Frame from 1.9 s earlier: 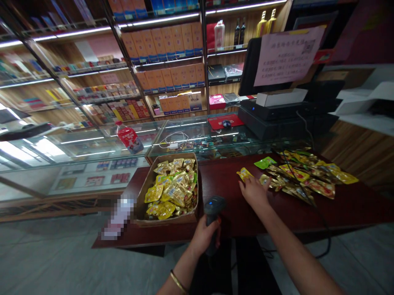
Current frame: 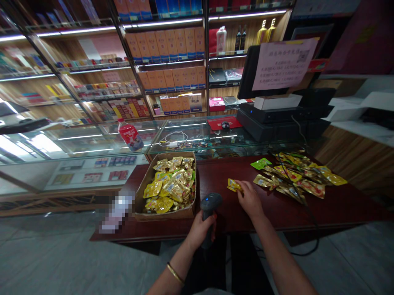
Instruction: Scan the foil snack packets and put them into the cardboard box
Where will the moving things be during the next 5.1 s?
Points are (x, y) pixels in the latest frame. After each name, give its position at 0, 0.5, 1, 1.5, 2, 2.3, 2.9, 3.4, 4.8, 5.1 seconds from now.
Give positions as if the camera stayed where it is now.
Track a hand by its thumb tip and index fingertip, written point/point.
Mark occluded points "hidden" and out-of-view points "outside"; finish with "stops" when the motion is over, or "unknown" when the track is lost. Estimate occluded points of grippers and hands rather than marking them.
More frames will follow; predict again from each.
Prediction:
yellow foil snack packet: (235, 186) (235, 186) (235, 186) (205, 167) (189, 167) stops
green foil snack packet: (261, 164) (261, 164) (261, 164) (261, 164) (263, 162) (239, 172) (231, 185) (231, 189) (232, 188) (215, 177)
right hand: (240, 191)/(235, 181) (241, 191)/(235, 181) (240, 191)/(235, 181) (205, 171)/(206, 161) (245, 165)/(249, 160) (232, 182)/(233, 182) (236, 190)/(238, 183) (235, 192)/(233, 185) (236, 192)/(235, 184) (215, 179)/(216, 172)

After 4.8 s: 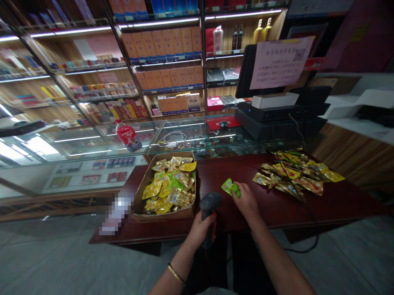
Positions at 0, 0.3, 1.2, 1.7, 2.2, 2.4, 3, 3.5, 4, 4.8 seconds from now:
green foil snack packet: (231, 188) (215, 177) (169, 173) stops
gold foil snack packet: (262, 179) (262, 179) (238, 184) (232, 188) (238, 186) (237, 186) (237, 187) (237, 186) (237, 185) (210, 173)
right hand: (236, 192)/(235, 183) (214, 178)/(215, 172) (241, 189)/(240, 185) (237, 193)/(235, 187) (239, 191)/(240, 181) (239, 191)/(240, 182) (239, 192)/(240, 182) (239, 192)/(241, 182) (240, 192)/(241, 182) (211, 174)/(216, 166)

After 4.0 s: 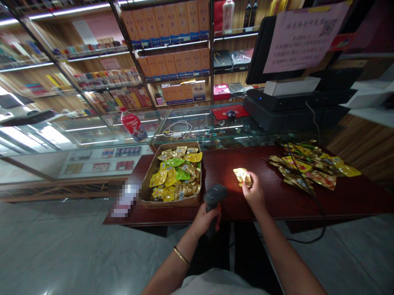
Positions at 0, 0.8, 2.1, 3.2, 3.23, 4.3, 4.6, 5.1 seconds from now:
black handheld barcode scanner: (214, 197) (214, 194) (216, 195) (221, 201) stops
gold foil snack packet: (243, 176) (215, 163) hidden hidden hidden hidden hidden hidden
crumpled gold foil snack packet: (276, 161) (276, 161) (232, 182) (242, 182) (242, 181) (244, 175) stops
left hand: (221, 209)/(218, 211) (222, 203)/(219, 204) (223, 205)/(219, 206) (228, 214)/(224, 211) (228, 213)/(224, 211) (230, 214)/(224, 214) (229, 215)/(224, 217) (227, 215)/(222, 219)
right hand: (245, 183)/(247, 173) (216, 164)/(221, 157) (232, 183)/(233, 176) (242, 178)/(242, 169) (241, 178)/(242, 169) (246, 181)/(240, 173) stops

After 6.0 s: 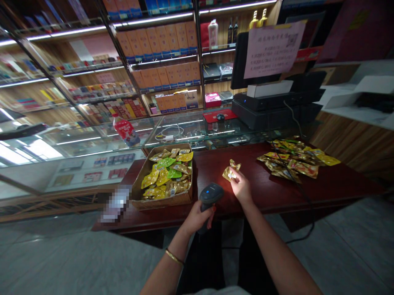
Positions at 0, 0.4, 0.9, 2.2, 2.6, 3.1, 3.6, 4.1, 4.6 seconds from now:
crumpled gold foil snack packet: (231, 171) (232, 172) (232, 173) (172, 157) stops
gold foil snack packet: (280, 173) (280, 173) (280, 173) (267, 162) (239, 166) (233, 170) (229, 170) stops
left hand: (218, 207)/(214, 211) (217, 209)/(213, 215) (217, 206)/(214, 207) (215, 200)/(211, 202) (215, 201)/(212, 204) (215, 203)/(212, 204) (217, 207)/(215, 207) (216, 209)/(214, 210) (216, 208)/(213, 211)
right hand: (231, 178)/(229, 168) (232, 178)/(229, 168) (232, 177)/(232, 168) (256, 169)/(265, 161) (235, 176)/(235, 168) (236, 176)/(236, 166) (238, 178)/(232, 168) stops

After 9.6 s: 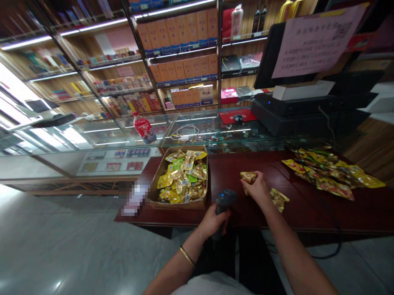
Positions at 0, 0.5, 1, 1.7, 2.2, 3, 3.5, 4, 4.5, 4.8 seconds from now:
black handheld barcode scanner: (225, 202) (226, 203) (230, 207) (226, 204) (225, 203) (229, 206) (230, 208) (227, 204) (221, 202) (223, 199)
gold foil snack packet: (249, 179) (247, 185) (247, 185) (237, 179) hidden hidden hidden hidden hidden hidden
gold foil snack packet: (278, 199) (278, 199) (278, 199) (278, 199) (278, 199) (251, 188) (251, 187) (253, 186) (193, 158) hidden
left hand: (232, 213)/(228, 214) (233, 215)/(229, 214) (234, 223)/(230, 223) (233, 215)/(229, 218) (231, 216)/(228, 217) (235, 221)/(232, 219) (235, 224)/(233, 219) (233, 217)/(229, 216) (231, 210)/(225, 211) (231, 210)/(226, 212)
right hand: (243, 179)/(252, 171) (247, 187)/(252, 175) (252, 186)/(247, 176) (237, 178)/(249, 164) (238, 181)/(244, 171) (259, 190)/(259, 181) (259, 191)/(256, 179) (259, 189)/(262, 181) (204, 159)/(207, 149) (262, 160)/(268, 152)

